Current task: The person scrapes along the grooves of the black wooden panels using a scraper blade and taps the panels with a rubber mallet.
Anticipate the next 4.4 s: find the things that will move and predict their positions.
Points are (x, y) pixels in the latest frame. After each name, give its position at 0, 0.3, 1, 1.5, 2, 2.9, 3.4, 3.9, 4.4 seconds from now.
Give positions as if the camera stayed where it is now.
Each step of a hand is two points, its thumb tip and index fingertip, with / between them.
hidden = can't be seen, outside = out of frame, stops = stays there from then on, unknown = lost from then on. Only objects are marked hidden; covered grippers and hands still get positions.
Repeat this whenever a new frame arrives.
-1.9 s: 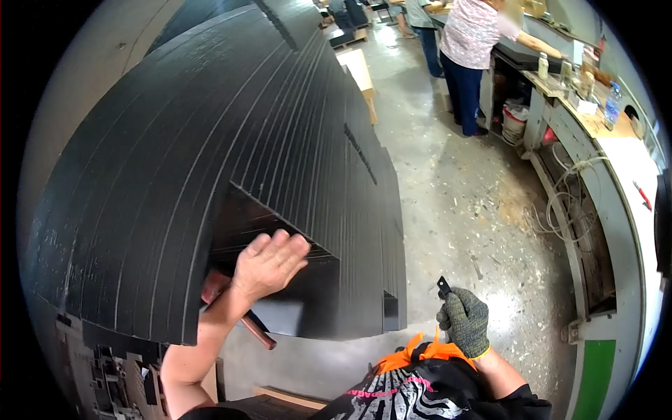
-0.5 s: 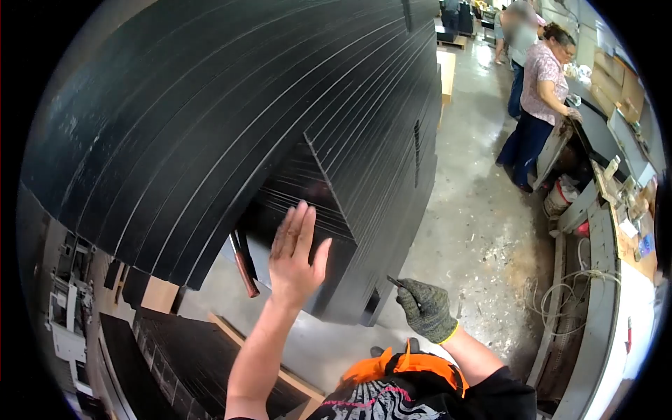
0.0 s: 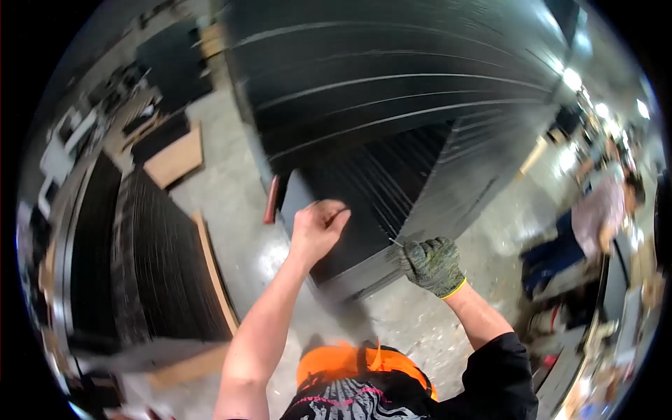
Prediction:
small metal scraper blade: (396, 243) (403, 233) (421, 212) (406, 225) (426, 196) (394, 239) (397, 234) (414, 206) (391, 233)
left hand: (346, 212)/(341, 208) (336, 203)/(333, 200) (326, 197)/(326, 195) (324, 196)/(324, 195) stops
right hand: (407, 254)/(409, 244) (409, 244)/(407, 233) (423, 232)/(416, 221) (416, 238)/(406, 224) (423, 222)/(416, 208) (410, 245)/(402, 236) (419, 239)/(409, 229) (417, 228)/(410, 218) (411, 244)/(402, 235)

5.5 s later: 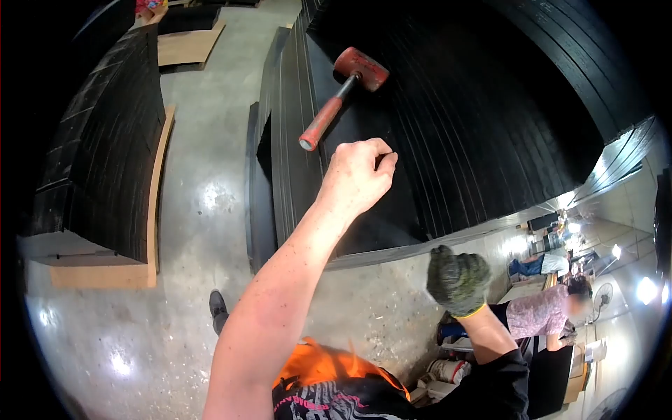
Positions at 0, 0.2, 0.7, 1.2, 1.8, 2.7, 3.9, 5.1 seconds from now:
small metal scraper blade: (437, 247) (425, 240) (423, 244) (426, 242) (468, 227) (439, 249) (478, 224) (334, 260)
left hand: (394, 157)/(388, 157) (393, 158)/(388, 157) (393, 157)/(387, 157) (393, 158)/(388, 156) (393, 157)/(388, 156) (393, 158)/(388, 155) (392, 158)/(387, 155) (321, 237)/(319, 273)
right hand: (442, 254)/(445, 245) (432, 261)/(431, 248) (430, 258)/(433, 250) (439, 255)/(441, 248) (456, 248)/(462, 237) (449, 256)/(450, 245) (465, 248)/(471, 234) (440, 254)/(439, 212)

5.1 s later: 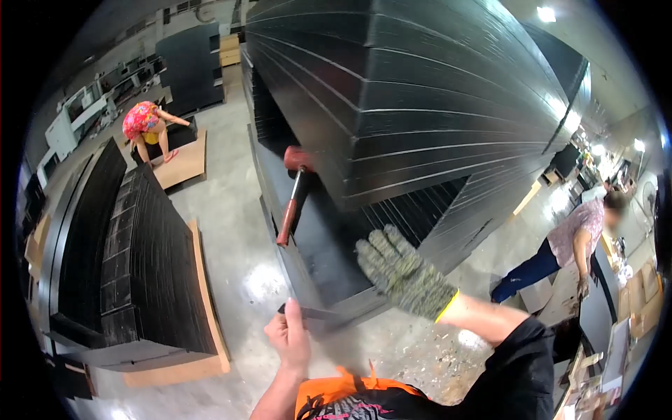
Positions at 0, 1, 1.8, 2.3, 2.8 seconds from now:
small metal scraper blade: (308, 313) (398, 335) (431, 337) (417, 338) (429, 345)
left hand: (292, 303)/(304, 323) (399, 329)/(385, 335) (413, 272)/(393, 259) (406, 271)/(393, 258) (406, 271)/(391, 257)
right hand: (388, 284)/(369, 258) (393, 361)/(394, 342) (428, 349)/(427, 341) (417, 351)/(414, 344) (430, 358)/(422, 358)

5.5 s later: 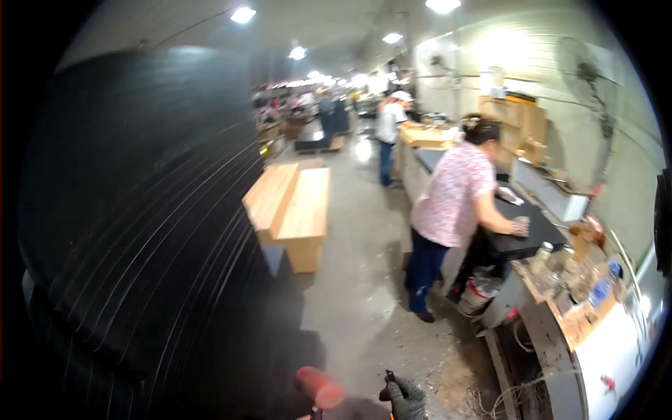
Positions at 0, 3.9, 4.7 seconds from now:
red rubber mallet: hidden (344, 230) (321, 222)

